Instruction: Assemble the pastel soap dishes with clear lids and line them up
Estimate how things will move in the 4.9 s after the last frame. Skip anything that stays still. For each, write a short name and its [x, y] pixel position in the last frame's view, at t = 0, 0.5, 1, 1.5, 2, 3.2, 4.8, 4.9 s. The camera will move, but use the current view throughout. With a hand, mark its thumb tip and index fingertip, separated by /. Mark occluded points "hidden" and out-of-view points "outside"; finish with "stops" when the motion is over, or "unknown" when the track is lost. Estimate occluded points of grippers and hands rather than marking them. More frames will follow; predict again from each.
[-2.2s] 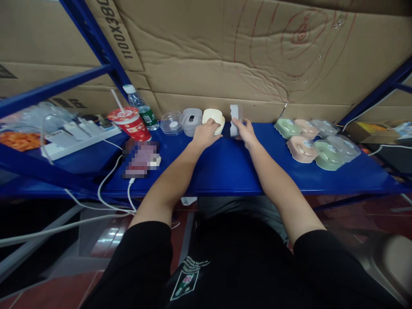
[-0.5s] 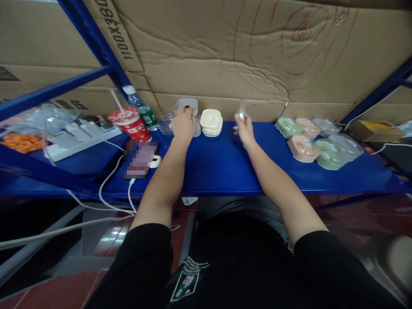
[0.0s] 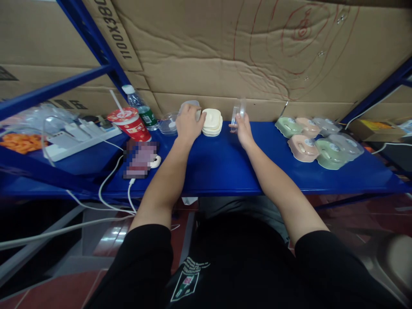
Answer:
clear plastic lid: [238, 114] [235, 108] [161, 86] [168, 118] [166, 120] [166, 120] hidden hidden
green soap dish base: [288, 128] [288, 128] [288, 128] [288, 128] [288, 128] [288, 128] [237, 131] [237, 129]
clear plastic lid: [289, 124] [289, 124] [289, 124] [289, 124] [289, 124] [239, 121] [166, 118] [166, 118]
left hand: [205, 115]/[202, 111] [229, 132]/[232, 128] [175, 106]/[175, 100] [174, 117]/[173, 111] [191, 111]/[189, 111] [222, 132]/[223, 120] [202, 112]/[200, 108] [214, 120]/[212, 114]
right hand: [236, 109]/[236, 107] [234, 109]/[230, 101] [222, 121]/[228, 106] [219, 125]/[226, 107] [258, 111]/[269, 101] [240, 126]/[239, 120] [236, 135]/[241, 122] [237, 131]/[243, 121]

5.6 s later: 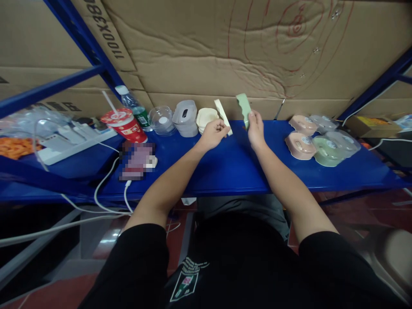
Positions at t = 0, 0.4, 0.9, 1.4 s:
cream soap dish insert: [223, 117] [184, 88] [207, 103] [208, 116]
left hand: [229, 127]/[224, 130] [195, 107]/[191, 108] [209, 116]/[210, 114] [216, 125]/[217, 123]

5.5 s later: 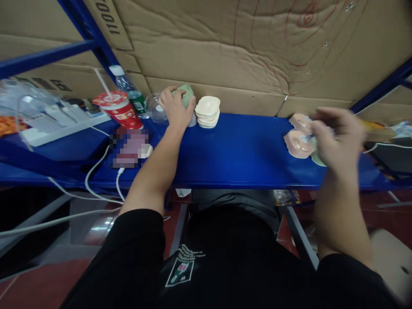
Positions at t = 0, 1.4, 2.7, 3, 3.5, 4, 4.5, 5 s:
pink soap dish base: [299, 144] [232, 135] [232, 141] [232, 141] [230, 139] [234, 119] [247, 114] [257, 111]
clear plastic lid: [301, 140] [233, 131] hidden [158, 106] stops
cream soap dish insert: hidden hidden hidden hidden hidden hidden [242, 116] [208, 101]
left hand: [201, 101]/[193, 105] [222, 116]/[218, 108] unknown

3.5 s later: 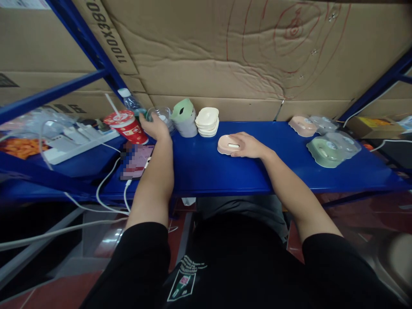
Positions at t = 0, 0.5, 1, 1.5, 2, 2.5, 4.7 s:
pink soap dish base: [230, 145] [233, 126] [244, 121] [255, 117] [244, 120] [181, 85] [177, 105]
cream soap dish insert: hidden hidden [239, 124] [207, 111] stops
green soap dish base: [325, 153] [325, 153] [325, 153] [325, 153] [325, 153] [325, 153] [289, 142]
clear plastic lid: [326, 149] [326, 149] [326, 149] [326, 149] [326, 149] [326, 149] [290, 138]
left hand: [153, 116]/[142, 114] [225, 132]/[220, 132] [239, 139]/[235, 140] [213, 121]/[212, 121] [240, 142]/[238, 133] [189, 109]/[188, 99] [197, 113]/[197, 110]
right hand: [231, 158]/[227, 137] [233, 136]/[238, 114] [243, 126]/[250, 106] [251, 118]/[253, 107] [243, 128]/[250, 108] [234, 130]/[243, 114] [262, 124]/[271, 118]

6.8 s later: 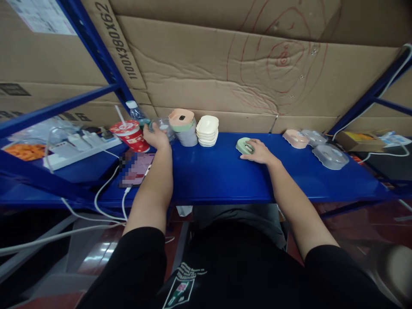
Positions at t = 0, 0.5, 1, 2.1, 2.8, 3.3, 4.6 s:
green soap dish base: [245, 147] [243, 142] [240, 135] [248, 133] [187, 99] [181, 112] [181, 113]
cream soap dish insert: hidden hidden [236, 134] [207, 123] stops
pink soap dish base: [295, 139] [295, 139] [295, 139] [295, 139] [295, 139] [295, 139] [245, 150]
clear plastic lid: [297, 136] [297, 136] [297, 136] [297, 136] [297, 136] [297, 136] [246, 147]
left hand: [152, 126]/[148, 125] [176, 119]/[176, 116] [238, 150]/[237, 151] [230, 144]/[229, 138] [191, 120]/[193, 115] [188, 123]/[185, 113] [218, 140]/[219, 131]
right hand: [241, 157]/[245, 143] [241, 149]/[243, 138] [241, 137]/[242, 128] [254, 129]/[249, 128] [250, 133]/[253, 123] [249, 134]/[256, 122] [244, 159]/[242, 143]

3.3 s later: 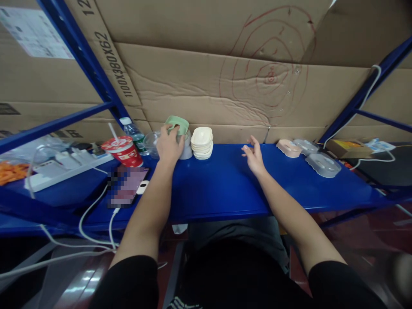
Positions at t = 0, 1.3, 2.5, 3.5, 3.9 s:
pink soap dish base: [289, 149] [241, 161] [234, 166] stops
clear plastic lid: [290, 145] [241, 158] [142, 120] [153, 134] [157, 138]
left hand: [184, 137]/[180, 128] [214, 152]/[214, 144] [136, 137]/[145, 134] unknown
right hand: [244, 146]/[250, 134] [240, 171]/[238, 155] [241, 161]/[241, 146] [237, 178]/[233, 160] [236, 174]/[235, 155]

